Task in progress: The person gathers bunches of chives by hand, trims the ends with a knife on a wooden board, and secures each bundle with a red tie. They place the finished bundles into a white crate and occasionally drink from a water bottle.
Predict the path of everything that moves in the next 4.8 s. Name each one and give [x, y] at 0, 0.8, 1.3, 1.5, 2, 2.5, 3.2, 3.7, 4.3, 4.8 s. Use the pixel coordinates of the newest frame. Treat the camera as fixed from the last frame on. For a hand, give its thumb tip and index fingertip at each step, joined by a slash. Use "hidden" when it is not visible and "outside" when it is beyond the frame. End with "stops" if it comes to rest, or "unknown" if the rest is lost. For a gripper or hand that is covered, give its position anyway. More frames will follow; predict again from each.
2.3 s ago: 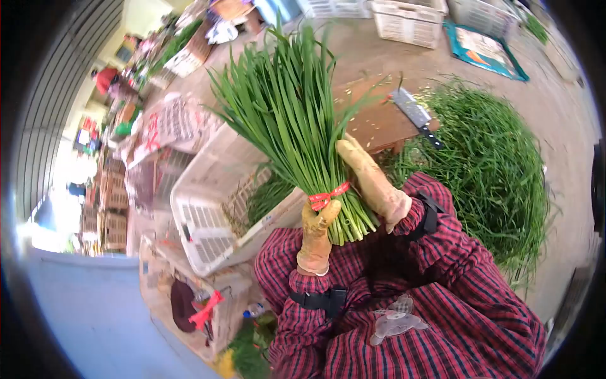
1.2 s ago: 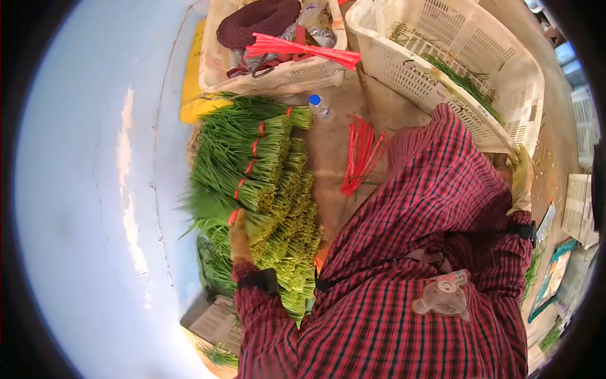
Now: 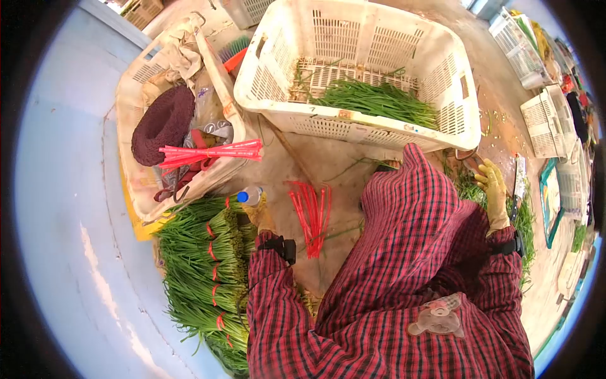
clear plastic water bottle: [253, 196] [369, 215] [381, 234] [375, 236] [413, 276] hidden hidden hidden [421, 230] [387, 229]
blue bottle cap: [242, 197] [446, 234] [446, 262] [440, 264] [548, 165] [522, 173] [525, 178] [524, 176] [539, 233] [510, 249]
left hand: [265, 192]/[246, 188] [394, 227]/[370, 199] [404, 249]/[394, 215] [392, 261]/[390, 218] [442, 302]/[450, 250] unknown
right hand: [490, 168]/[485, 160] [426, 247]/[433, 212] [432, 267]/[434, 245] [432, 264]/[428, 257] [524, 170]/[536, 149] [511, 170]/[518, 161] [513, 173]/[520, 163] [512, 172]/[519, 162] [514, 226]/[521, 193] [479, 246]/[477, 228]

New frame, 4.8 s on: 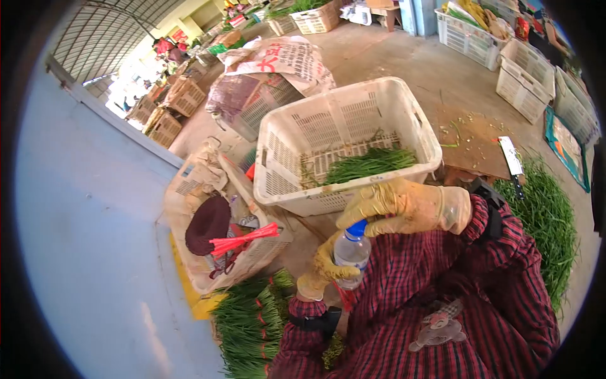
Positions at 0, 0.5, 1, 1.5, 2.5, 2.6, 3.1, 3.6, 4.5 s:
clear plastic water bottle: [351, 257] [356, 250] [349, 266] [343, 248] [287, 272] [287, 272] [293, 278] stops
blue bottle cap: [357, 227] [372, 237] [356, 252] [353, 229] [275, 273] [275, 274] [285, 279] stops
left hand: [357, 272]/[351, 232] [371, 262]/[353, 227] [356, 281]/[353, 243] [358, 256]/[338, 230] [295, 264]/[283, 266] [294, 265]/[283, 267] [304, 279]/[301, 278] [338, 284]/[342, 284] [333, 277]/[329, 279]
right hand: [368, 237]/[345, 225] [358, 231]/[355, 220] [364, 260]/[346, 247] [344, 239]/[358, 219] [457, 172]/[453, 166] [457, 172]/[453, 167] [461, 177]/[456, 173] [464, 185]/[457, 182] [462, 194]/[456, 192]

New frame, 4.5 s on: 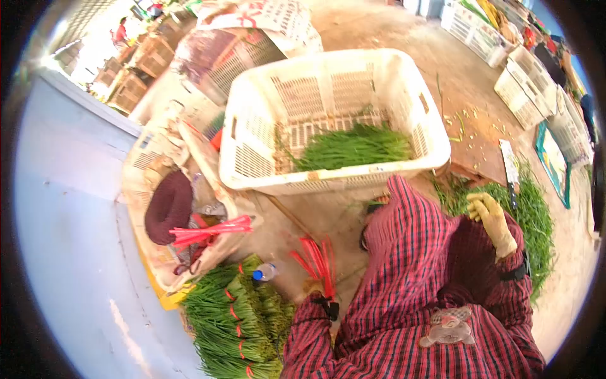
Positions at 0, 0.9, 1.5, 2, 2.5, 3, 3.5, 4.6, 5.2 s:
red tie strip: hidden [297, 252] [490, 120] [516, 162] [500, 157] [486, 153] [486, 153] [490, 154] [481, 107]
red tie strip: hidden [317, 250] [498, 153] [515, 184] [382, 176] hidden hidden hidden hidden
left hand: [311, 269]/[306, 271] [331, 272]/[328, 268] [496, 148]/[498, 143] [516, 189]/[516, 186] [385, 210]/[382, 206] [336, 253]/[331, 244] [412, 185]/[413, 184] [471, 143]/[475, 138] [472, 125]/[470, 121]
right hand: [478, 204]/[471, 200] [495, 203]/[490, 199] [514, 195]/[512, 185] [515, 187]/[515, 178] [519, 162]/[513, 159] [504, 163]/[497, 165] [496, 196]/[484, 205] [513, 187]/[519, 174] [524, 178]/[525, 169]

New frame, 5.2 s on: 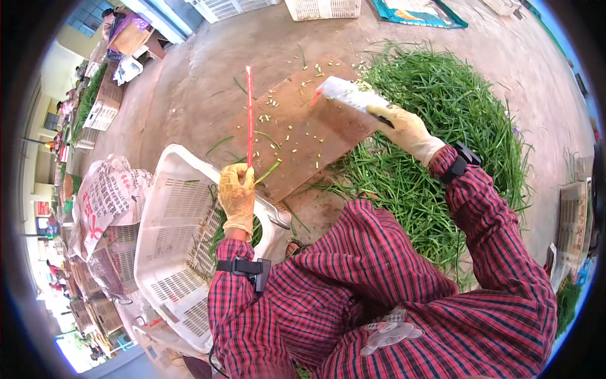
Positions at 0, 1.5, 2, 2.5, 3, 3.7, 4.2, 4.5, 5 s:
black-handled cleaver: [355, 99] [351, 141] [324, 160] [318, 85] [334, 93] [281, 112] [349, 138] [329, 113] [333, 115]
left hand: [253, 169]/[248, 169] [240, 176]/[236, 175] stops
right hand: [376, 124]/[369, 110] [366, 134]/[363, 134] [348, 155]/[346, 155] [338, 86]/[335, 81] [357, 98]/[349, 93] [298, 115]/[298, 112] [365, 129]/[364, 127] [355, 123]/[351, 118] [356, 129]/[349, 124]

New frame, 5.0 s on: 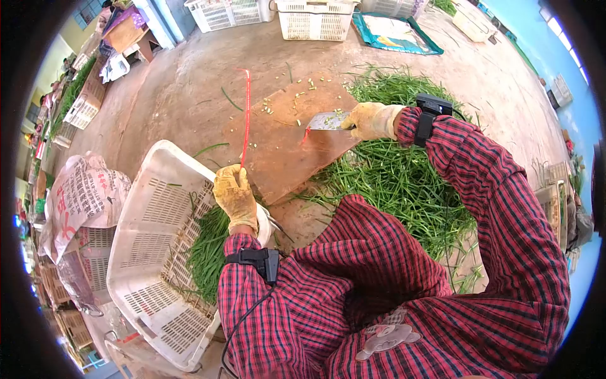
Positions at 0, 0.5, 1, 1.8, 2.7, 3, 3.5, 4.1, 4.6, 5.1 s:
black-handled cleaver: [330, 121] [331, 123] [276, 141] [419, 163] [447, 184] [441, 206] [480, 172] [464, 187] [435, 195] [434, 180]
red tie strip: [247, 121] [248, 121] [247, 122] [242, 125] [235, 123] stops
right hand: [355, 132]/[347, 129] [356, 136]/[349, 133] [302, 147]/[297, 144] [450, 172]/[445, 187] [440, 208]/[448, 193] [452, 224]/[447, 214] [477, 194]/[480, 183] [452, 199]/[457, 188] [436, 210]/[439, 197] [458, 197]/[449, 186]

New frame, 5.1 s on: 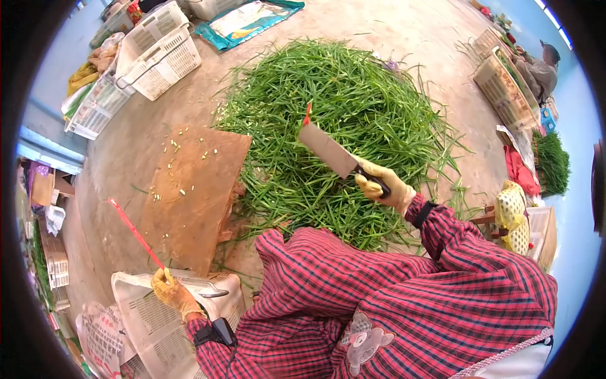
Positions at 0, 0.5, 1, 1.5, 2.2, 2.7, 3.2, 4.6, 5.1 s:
black-handled cleaver: [334, 155] [349, 165] [311, 167] [244, 155] [212, 149] stops
red tie strip: [138, 236] [138, 236] [153, 221] [176, 192] [188, 195] [188, 201] stops
left hand: [166, 270]/[164, 272] [166, 270]/[164, 272] [169, 262]/[166, 262] [183, 234]/[180, 233] [190, 230]/[183, 228] [150, 308]/[136, 305] [211, 324]/[181, 310] [213, 298]/[196, 290] [205, 299]/[191, 292]
right hand: [366, 164]/[349, 156] [359, 186]/[353, 169] [354, 169]/[347, 179] [267, 181]/[252, 162] [236, 177]/[223, 161] [251, 201]/[231, 190] [203, 315]/[191, 315] [205, 307]/[198, 304] [203, 309]/[196, 306]

